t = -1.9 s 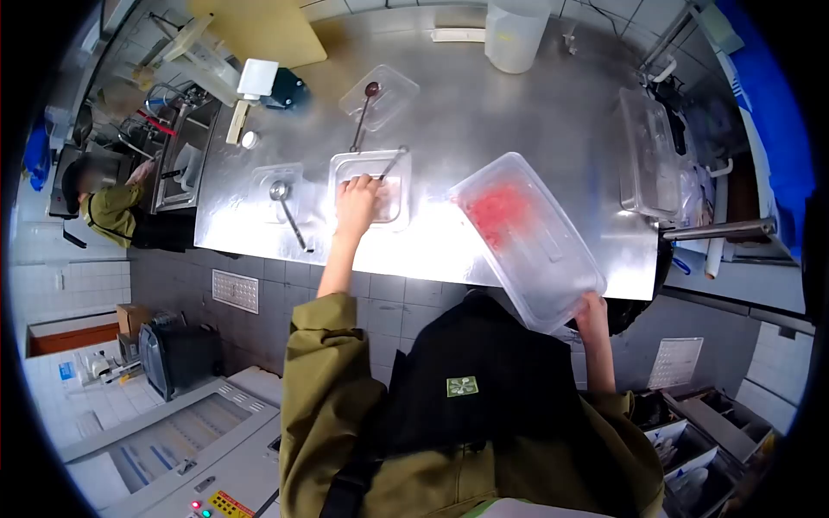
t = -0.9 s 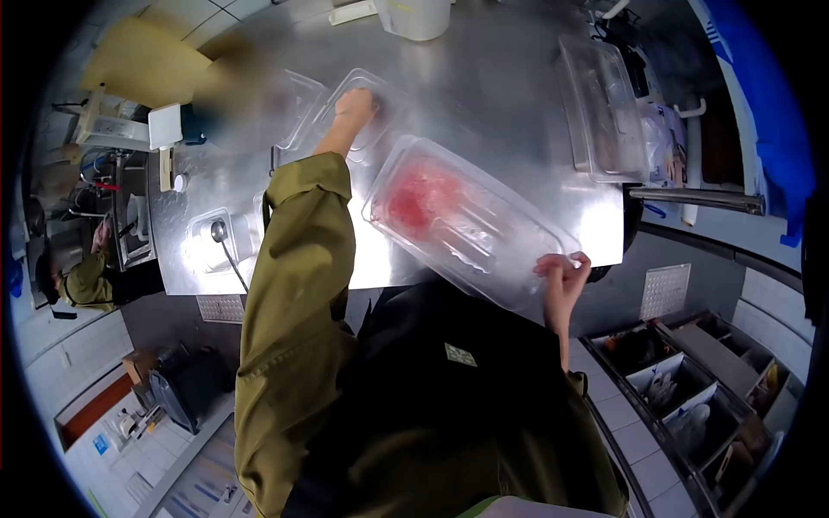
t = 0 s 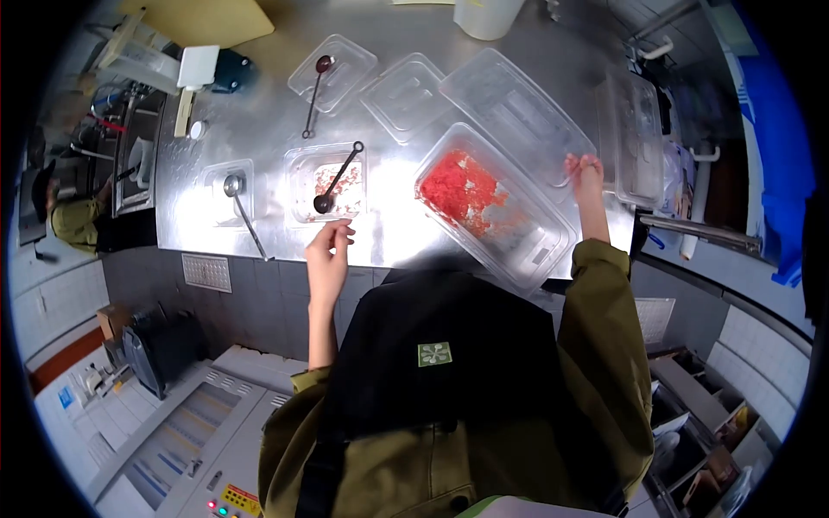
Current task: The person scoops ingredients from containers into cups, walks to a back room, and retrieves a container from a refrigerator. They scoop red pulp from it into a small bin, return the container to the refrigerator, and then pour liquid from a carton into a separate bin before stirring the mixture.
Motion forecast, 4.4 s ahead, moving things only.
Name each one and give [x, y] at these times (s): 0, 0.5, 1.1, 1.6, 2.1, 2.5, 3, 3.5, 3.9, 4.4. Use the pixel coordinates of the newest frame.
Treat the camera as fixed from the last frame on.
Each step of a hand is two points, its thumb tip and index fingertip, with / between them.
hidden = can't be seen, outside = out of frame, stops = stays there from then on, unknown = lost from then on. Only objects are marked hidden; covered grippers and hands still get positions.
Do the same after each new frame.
large clear container of red pulp: [495, 207] [495, 207] [495, 207] [482, 209] [464, 209] [459, 206] stops
large clear rectangular lid: [518, 119] [497, 108] stops
black long-handled scoop: [338, 179] [338, 179] [313, 193] [434, 148] [426, 207] [423, 211] [420, 213] [440, 213] [405, 200] [324, 203]
left hand: [343, 228]/[348, 223] [332, 258]/[337, 252] [363, 255]/[369, 250] [419, 198]/[415, 202] [376, 228]/[387, 227] [375, 229]/[385, 226] [372, 229]/[383, 224] [372, 228]/[382, 228] [366, 232]/[379, 232] [334, 239]/[343, 236]
right hand: [584, 154]/[587, 153] [564, 120]/[567, 118] [337, 177]/[336, 175] [469, 191]/[462, 174] [459, 231]/[451, 216] [454, 217]/[444, 215] [450, 217]/[442, 217] [473, 226]/[464, 222] [445, 218]/[435, 209] [374, 217]/[360, 203]

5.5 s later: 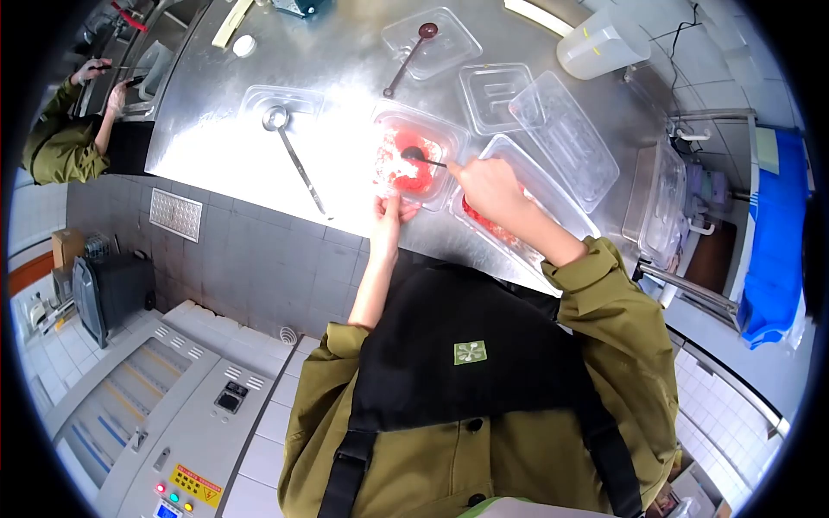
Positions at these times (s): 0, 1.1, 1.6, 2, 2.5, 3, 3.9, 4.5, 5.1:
large clear rectangular lid: [565, 140] [565, 140] [565, 140] [565, 140] [568, 143] [601, 139] [550, 222] [529, 200] [529, 200]
black long-handled scoop: [433, 162] [544, 254] [531, 233] [528, 228] [561, 273] [605, 293] [601, 250] [430, 177] [416, 159]
left hand: [394, 192]/[396, 191] [431, 181]/[408, 189] [318, 342]/[312, 337] [421, 228]/[413, 240] [534, 104]/[524, 89] [562, 84]/[558, 82] [480, 190]/[482, 167] [365, 213]/[366, 210] [360, 204]/[362, 200]
right hand: [473, 183]/[459, 170] [565, 295]/[563, 283] [558, 274]/[552, 262] [555, 274]/[549, 263] [577, 314]/[576, 303] [610, 331]/[612, 316] [591, 281]/[590, 273] [462, 189]/[453, 184] [444, 168]/[435, 162]

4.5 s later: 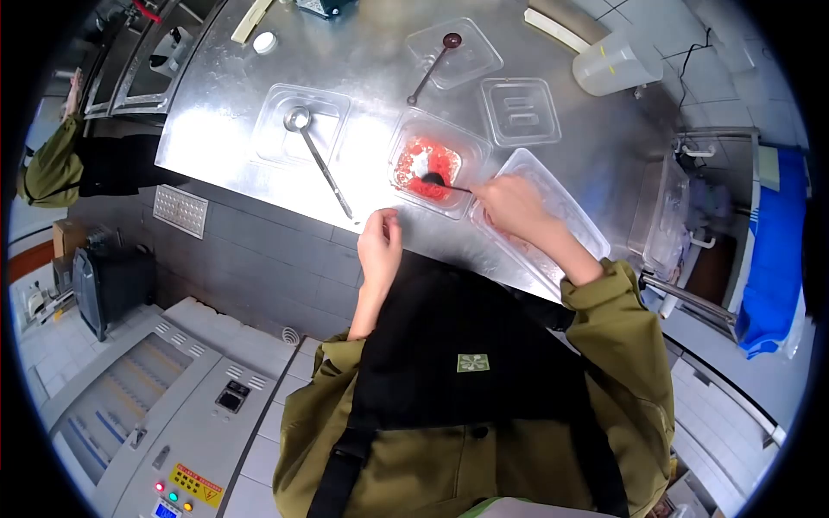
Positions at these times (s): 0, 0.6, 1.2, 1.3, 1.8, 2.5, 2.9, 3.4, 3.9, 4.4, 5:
large clear container of red pulp: [534, 233] [534, 233] [534, 233] [534, 233] [537, 240] [499, 349] [395, 332] [349, 220] [340, 186] [346, 170] [346, 170]
large clear rectangular lid: [551, 214] [551, 214] [551, 214] [551, 214] [542, 236] [501, 348] [390, 330] [338, 228] [330, 201] [338, 185] [338, 185]
black long-handled scoop: [453, 186] [439, 168] [441, 188] [449, 195] stops
steel fridge door with inner label: hidden hidden hidden hidden hidden [309, 307] [255, 287] [254, 256] [241, 231] [240, 224] [240, 224]
left hand: [393, 219]/[394, 216] [387, 210]/[389, 206] [401, 216]/[402, 215] [414, 231]/[412, 230] [430, 263]/[432, 261] [323, 330]/[326, 328] [216, 322]/[219, 322] [185, 313]/[178, 307] [187, 316]/[177, 310] [187, 310]/[178, 305] [187, 303]/[178, 300]
right hand: [490, 201]/[480, 196] [472, 179]/[463, 173] [479, 221]/[487, 194] [535, 240]/[551, 219] [574, 300]/[576, 290] [538, 398]/[544, 374] [438, 365]/[441, 350] [364, 256]/[368, 252] [328, 200]/[331, 199] [397, 193]/[393, 190] [422, 184]/[423, 188]

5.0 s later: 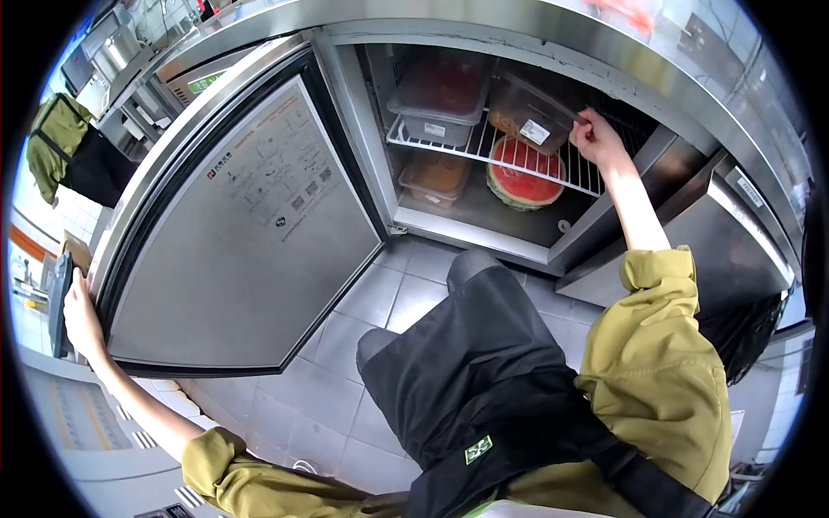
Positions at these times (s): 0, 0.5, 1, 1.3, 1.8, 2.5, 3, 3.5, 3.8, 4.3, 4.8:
steel fridge door with inner label: [233, 233] [230, 234] [251, 236] [256, 228] [257, 234] [263, 255] [438, 266] [656, 161] [314, 215] [314, 215] hidden
plain steel fridge door: [712, 259] [712, 259] [712, 259] [694, 281] [708, 380] [777, 331] [777, 331] [777, 331] [777, 331] [777, 331] hidden
lidded container with brown contents: [532, 111] [509, 105] [433, 89] [437, 85] [437, 85] [437, 85] hidden hidden hidden hidden hidden
white coconut milk carton: hidden hidden hidden hidden [685, 194] [685, 194] [725, 245] [761, 316] hidden hidden hidden
left hand: [80, 281]/[75, 273] [81, 290]/[73, 270] [80, 278]/[76, 270] [80, 259]/[79, 260] [83, 239]/[87, 246] [86, 290]/[77, 295] [211, 508]/[220, 513] [655, 294]/[700, 267] unknown
right hand: [577, 110]/[581, 116] [555, 98]/[559, 103] [503, 91]/[487, 97] [739, 217]/[732, 197] unknown

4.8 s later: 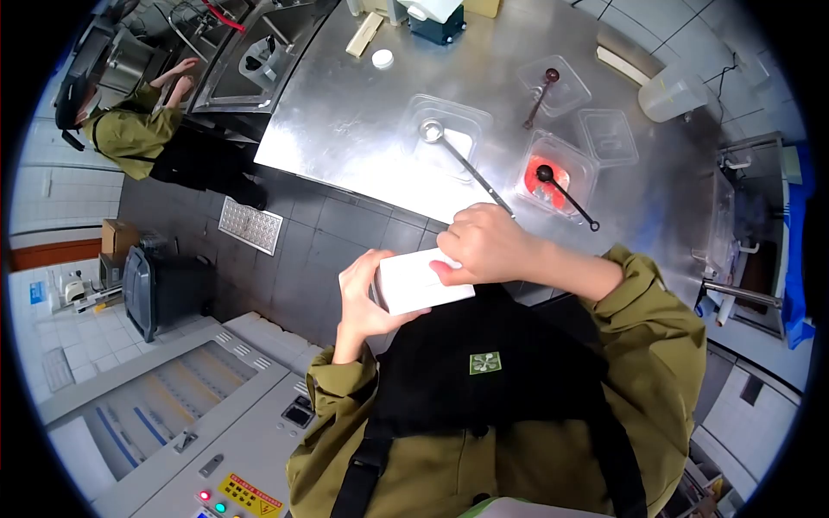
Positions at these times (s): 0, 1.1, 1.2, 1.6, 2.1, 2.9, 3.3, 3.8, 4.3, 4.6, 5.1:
white coconut milk carton: [422, 281] [332, 158] [311, 154] [268, 147] [278, 138] [265, 140] [300, 111] [363, 115] [382, 124] stops
steel measuring ladle: [466, 167] [466, 167] [466, 167] [466, 167] [466, 167] [466, 167] [466, 167] [447, 177] [438, 173] stops
left hand: [426, 302]/[395, 259] [319, 178]/[322, 131] [295, 170]/[305, 126] [244, 150]/[276, 125] [255, 143]/[284, 115] [248, 138]/[267, 110] [268, 99]/[289, 79] [372, 97]/[381, 83] [406, 107]/[411, 98] [411, 106]/[414, 99] [414, 105]/[415, 101]
right hand: [440, 269]/[464, 251] [360, 145]/[365, 128] [338, 142]/[332, 132] [281, 154]/[281, 147] [292, 137]/[291, 123] [369, 146]/[364, 138] [468, 148]/[479, 140] [458, 221]/[457, 228] [458, 214]/[454, 219] stops

